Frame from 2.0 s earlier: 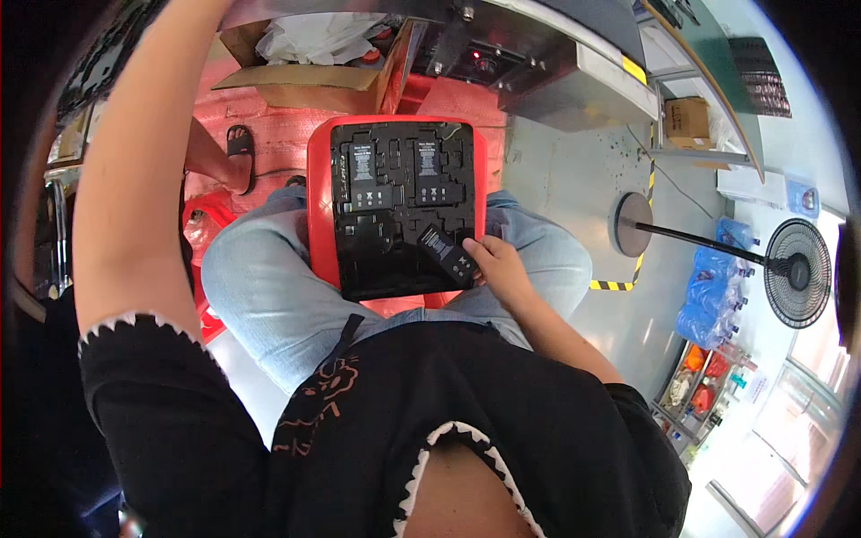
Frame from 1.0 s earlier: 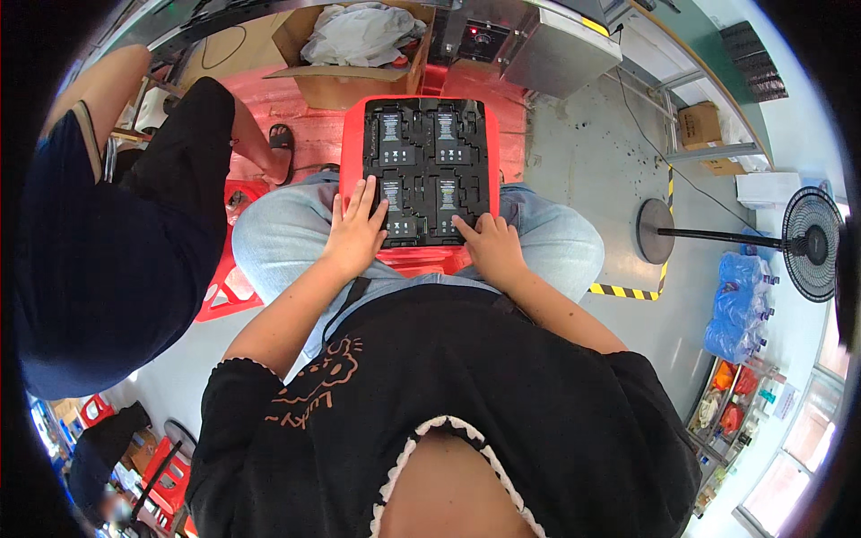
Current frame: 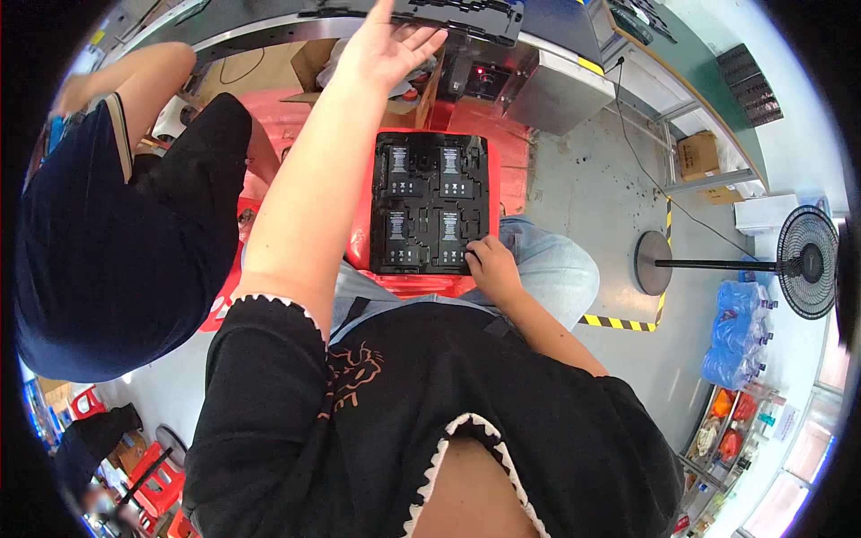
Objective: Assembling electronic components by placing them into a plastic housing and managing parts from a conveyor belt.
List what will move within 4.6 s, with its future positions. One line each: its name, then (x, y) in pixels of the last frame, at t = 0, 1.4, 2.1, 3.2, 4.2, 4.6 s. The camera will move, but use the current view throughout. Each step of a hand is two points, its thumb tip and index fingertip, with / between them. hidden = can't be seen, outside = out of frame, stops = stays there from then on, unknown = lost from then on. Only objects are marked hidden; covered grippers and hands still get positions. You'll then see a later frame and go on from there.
black molded plastic tray: (451, 16) (429, 211) stops
black phone battery: hidden hidden outside (457, 180) stops
black phone battery: hidden hidden outside (406, 180) (403, 173) (403, 173)
black phone battery: hidden hidden hidden hidden outside (504, 63)
black phone battery: hidden hidden hidden hidden outside (357, 44)
left hand: (379, 3)/(397, 20) (379, 222)/(366, 219) outside (393, 199)/(406, 160) outside outside
right hand: (468, 259)/(470, 251) (474, 190)/(492, 200) outside (452, 226)/(463, 192) outside (514, 61)/(540, 86)

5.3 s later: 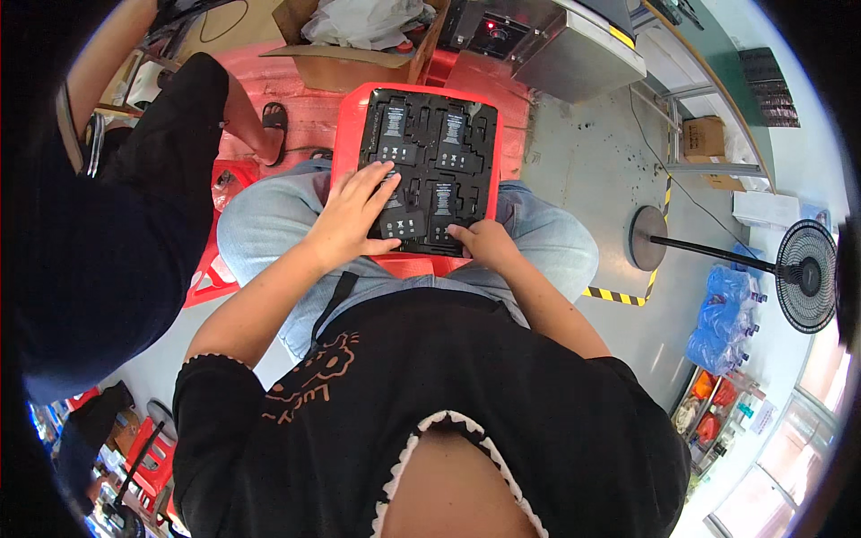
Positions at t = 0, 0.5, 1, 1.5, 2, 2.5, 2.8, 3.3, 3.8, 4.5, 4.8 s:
black molded plastic tray: hidden hidden outside (416, 167) (425, 172) (421, 176) (420, 177) (423, 171) stops
black phone battery: hidden hidden hidden hidden hidden hidden hidden outside outside (450, 139) (451, 140)
black phone battery: hidden hidden hidden hidden hidden hidden hidden hidden outside (391, 128) (390, 132)
left hand: (392, 238)/(397, 173) (383, 219)/(394, 185) outside (342, 134)/(342, 133) (365, 158)/(356, 153) (364, 171)/(355, 169) (358, 167)/(348, 161) outside outside (388, 160)/(402, 97) (379, 165)/(403, 130)
right hand: (450, 231)/(467, 249) (458, 255)/(459, 224) (457, 268)/(454, 228) (475, 186)/(470, 204) (469, 193)/(486, 205) (468, 196)/(482, 212) (464, 178)/(492, 184) outside (490, 52)/(528, 72) (454, 162)/(472, 173) (463, 173)/(475, 181)

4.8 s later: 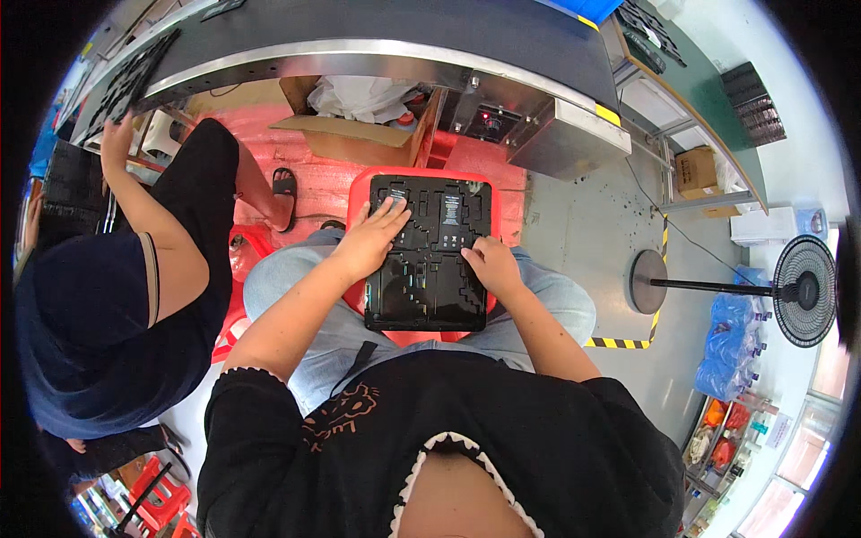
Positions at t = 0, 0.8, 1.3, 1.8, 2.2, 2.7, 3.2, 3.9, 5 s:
black phone battery: hidden outside (467, 53) (451, 285) (449, 290) (448, 286) (449, 286) hidden hidden
black phone battery: hidden outside (346, 29) (427, 144) (398, 295) (399, 301) (399, 301) hidden hidden
black molded plastic tray: hidden (181, 46) (181, 46) (181, 46) (244, 41) (327, 47) (401, 65) (432, 251) (427, 253)
left hand: (387, 247)/(407, 213) (404, 209)/(408, 180) outside (423, 180)/(414, 94) (392, 318)/(401, 265) (411, 259)/(396, 227) (309, 78)/(326, 85) (367, 234)/(359, 237) (324, 163)/(326, 160)
right hand: (464, 251)/(476, 257) outside (507, 72)/(554, 102) (463, 307)/(471, 323) (459, 311)/(473, 326) (462, 332)/(459, 298) (465, 332)/(459, 299) (481, 249)/(495, 256) outside

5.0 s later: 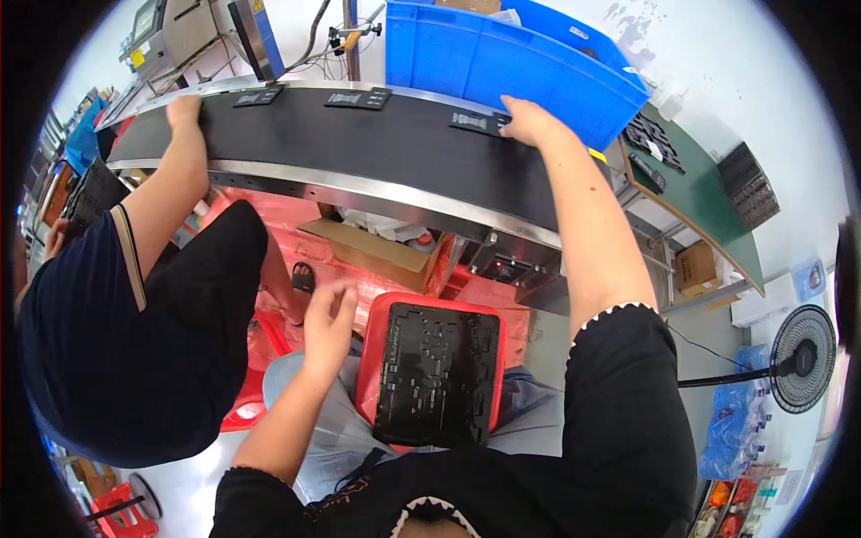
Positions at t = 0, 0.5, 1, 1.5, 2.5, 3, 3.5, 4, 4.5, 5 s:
black phone battery: (480, 124) (483, 273) (460, 341) (459, 347) stops
black phone battery: (358, 98) (386, 149) (428, 226) (404, 344) (412, 348) stops
black phone battery: (258, 95) (258, 95) (258, 95) (353, 95) (509, 125) (499, 302) (454, 405) stops
black phone battery: hidden hidden hidden hidden (361, 105) (404, 198) (450, 297) (411, 409) (408, 402) (404, 399)
black molded plastic tray: hidden hidden hidden hidden (297, 176) (297, 176) (297, 176) (366, 184) (439, 197) (505, 212)
left hand: (350, 293)/(351, 288) (444, 108)/(390, 82) (433, 265)/(423, 185) (395, 369)/(408, 323) (422, 151)/(397, 100) (464, 124)/(428, 101) (448, 318)/(455, 236) (402, 432)/(415, 387) (402, 409)/(410, 385) (416, 204)/(432, 210)
right hand: (504, 131)/(503, 100) (507, 281)/(543, 296) (471, 365)/(478, 374) (472, 376)/(477, 355) (526, 136)/(527, 107) (518, 320)/(542, 336) (458, 420)/(473, 432) (458, 424)/(479, 426) (466, 419)/(483, 423) (467, 432)/(475, 430)

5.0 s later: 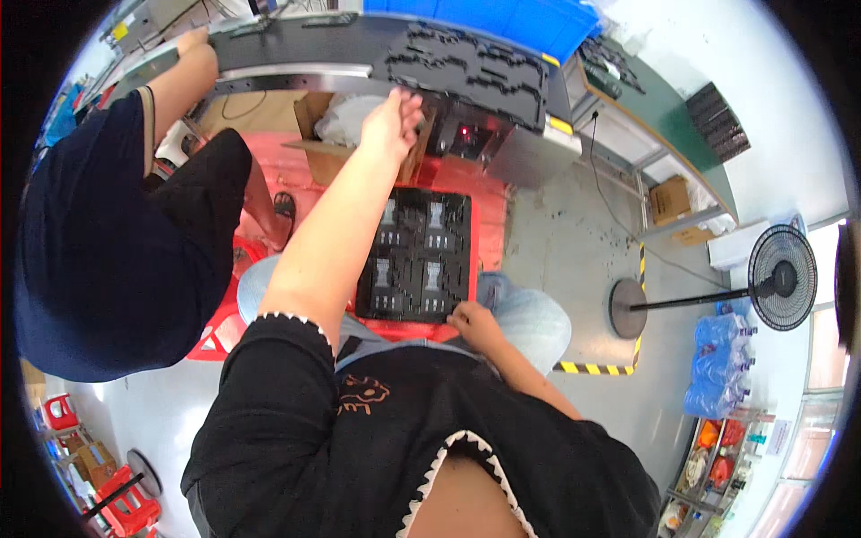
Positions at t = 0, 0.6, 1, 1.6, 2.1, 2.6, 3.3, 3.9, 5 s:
black molded plastic tray: (467, 74) (478, 123) (422, 251) (412, 247) (418, 252) stops
black phone battery: (327, 20) (327, 20) (327, 20) (327, 20) (532, 60) (463, 210) (439, 225) stops
black phone battery: (248, 28) (248, 28) (248, 28) (248, 28) (446, 35) (425, 102) (388, 225) (392, 220) (392, 220)
black phone battery: hidden (231, 31) (231, 31) (231, 31) (231, 31) hidden hidden (501, 51) (433, 293)
black phone battery: hidden hidden hidden outside outside outside outside outside (398, 272)
left hand: (394, 89)/(408, 97) (413, 120)/(419, 123) (375, 210)/(361, 206) (365, 200)/(354, 187) (462, 35)/(419, 7) (432, 120)/(417, 61) (387, 253)/(396, 213) (412, 171)/(422, 133) (387, 308)/(396, 248)
right hand: (449, 319)/(457, 319) (484, 290)/(476, 301) (471, 228)/(469, 248) (462, 210)/(486, 229) (552, 75)/(556, 61) (485, 205)/(487, 226) (442, 244)/(463, 250) (513, 59)/(510, 32) (442, 310)/(458, 325)

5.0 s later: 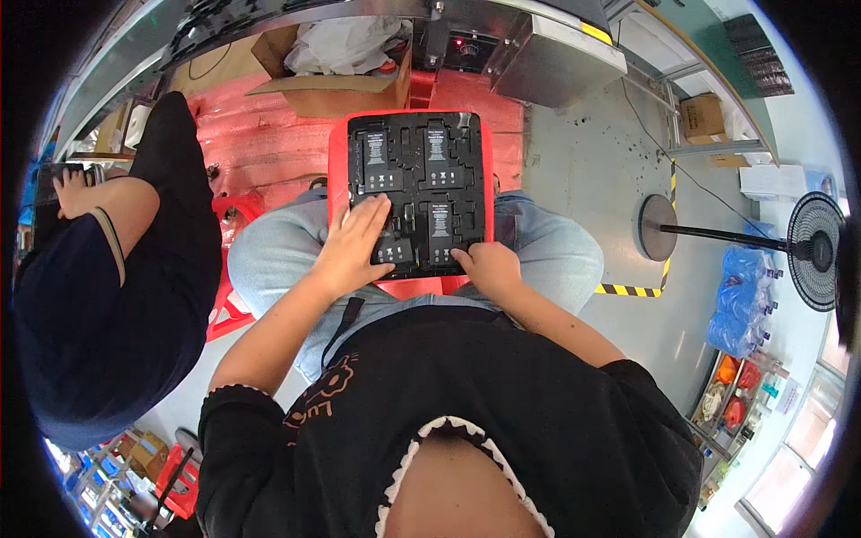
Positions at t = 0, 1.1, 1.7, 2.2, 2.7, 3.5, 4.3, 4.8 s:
black phone battery: (390, 235) (360, 247) hidden hidden hidden hidden hidden hidden
black molded plastic tray: (222, 20) (415, 3) (413, 203) (413, 190) stops
black phone battery: hidden hidden hidden hidden (123, 34) (123, 34) (123, 34) outside
left hand: (389, 263)/(387, 196) (384, 262)/(388, 237) (368, 191)/(343, 180) (379, 181)/(357, 183) (374, 206)/(363, 200) (280, 214)/(263, 217) (291, 173)/(278, 158) outside
right hand: (454, 252)/(473, 266) (458, 82)/(467, 44) (436, 230)/(441, 191) (448, 210)/(447, 172) (461, 187)/(465, 157) (438, 77)/(429, 57) outside outside

